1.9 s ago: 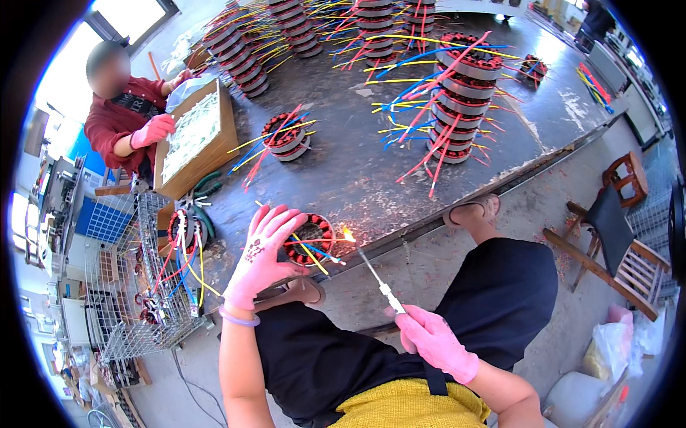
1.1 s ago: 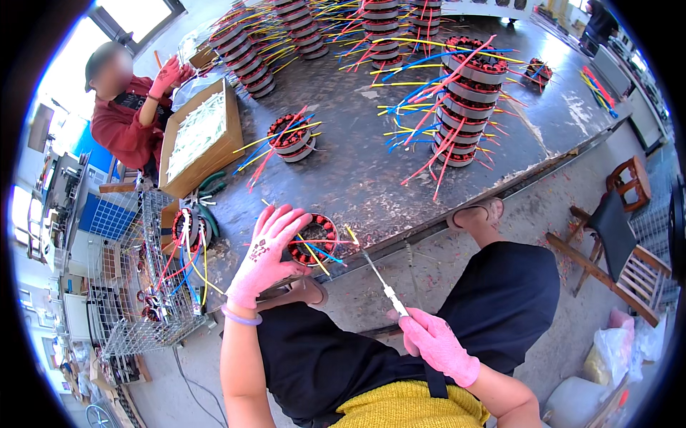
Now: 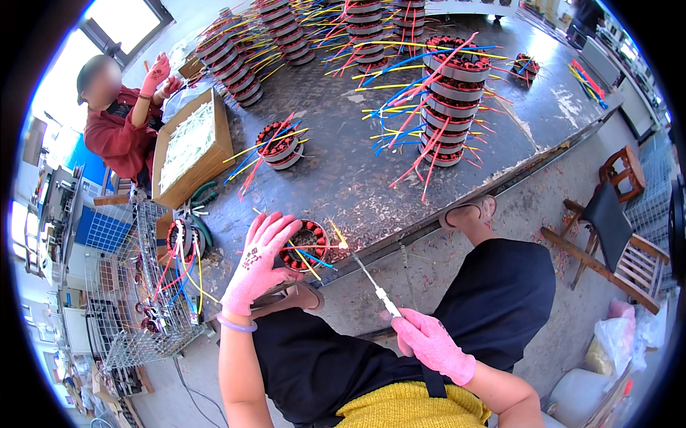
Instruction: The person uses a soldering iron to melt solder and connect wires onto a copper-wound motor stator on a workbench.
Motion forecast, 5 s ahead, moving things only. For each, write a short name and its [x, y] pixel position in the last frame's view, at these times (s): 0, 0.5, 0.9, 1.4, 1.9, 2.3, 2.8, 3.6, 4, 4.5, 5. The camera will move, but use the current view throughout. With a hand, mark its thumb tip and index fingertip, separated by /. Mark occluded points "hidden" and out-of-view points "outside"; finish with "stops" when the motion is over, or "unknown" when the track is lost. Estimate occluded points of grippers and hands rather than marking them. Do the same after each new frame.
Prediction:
white-handled soldering torch: [387, 301] [385, 300] [386, 301] [385, 300] [384, 301] [385, 301] [414, 300] [487, 283] [485, 282] [493, 277] [504, 259]
wound stator with colored wires: [302, 245] [302, 245] [302, 245] [302, 245] [302, 245] [302, 245] [304, 251] [369, 284] [368, 290] [302, 193] [270, 132]
right hand: [396, 321]/[384, 319] [394, 321]/[380, 320] [394, 321]/[381, 319] [394, 320]/[380, 320] [394, 321]/[381, 320] [393, 320]/[379, 318] [424, 321]/[406, 316] [493, 300]/[486, 321] [493, 301]/[468, 297] [501, 294]/[477, 292] [510, 277]/[501, 300]

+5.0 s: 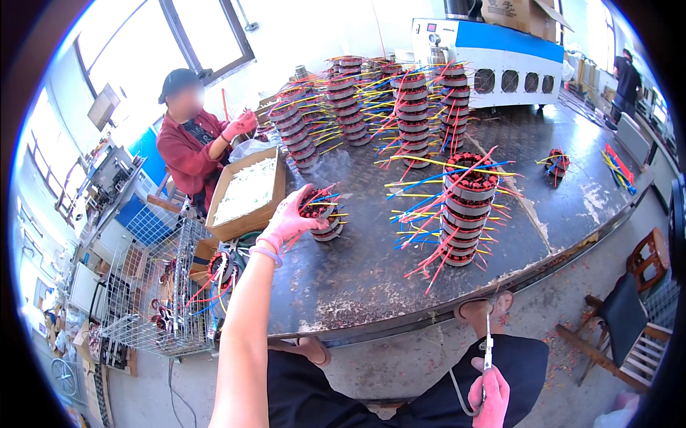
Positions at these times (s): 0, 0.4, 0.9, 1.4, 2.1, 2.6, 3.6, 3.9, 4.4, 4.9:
white-handled soldering torch: [489, 352] [487, 349] [486, 350] [498, 353] [500, 350] [486, 353] [394, 371] [388, 375] [396, 374] [386, 381]
wound stator with colored wires: [472, 174] [472, 174] [472, 174] [472, 174] [469, 167] [364, 260] [328, 304] [319, 307] [325, 306] [321, 302]
left hand: [325, 227]/[311, 187] [328, 230]/[311, 186] [325, 238]/[317, 186] [315, 231]/[305, 180] [481, 199]/[459, 143] [369, 299]/[364, 226] [336, 326]/[331, 279] [333, 330]/[325, 280] [354, 328]/[334, 277] [328, 327]/[321, 278]
right hand: [490, 368]/[478, 387] [488, 367]/[469, 366] [487, 367]/[478, 390] [493, 373]/[478, 375] [503, 360]/[482, 361] [490, 356]/[476, 349] [398, 387]/[384, 392] [393, 389]/[381, 393] [397, 390]/[389, 389] [390, 396]/[380, 393]

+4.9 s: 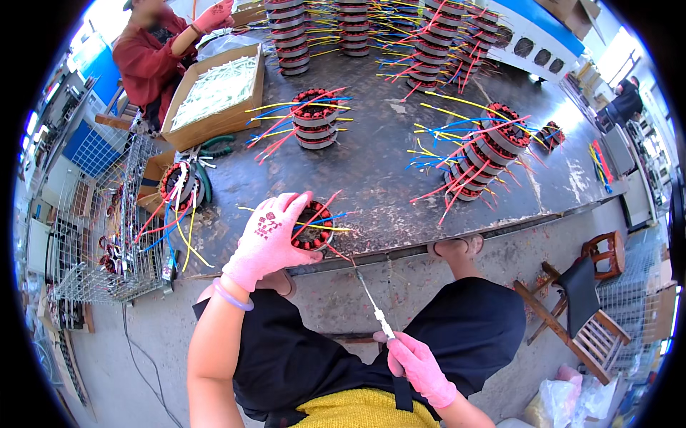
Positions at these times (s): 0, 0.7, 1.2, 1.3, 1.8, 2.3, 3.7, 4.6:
right hand: [392, 342]/[375, 337] [383, 337]/[368, 333] [384, 339]/[367, 334] [384, 340]/[368, 335] [381, 340]/[366, 337] [380, 339]/[364, 335] stops

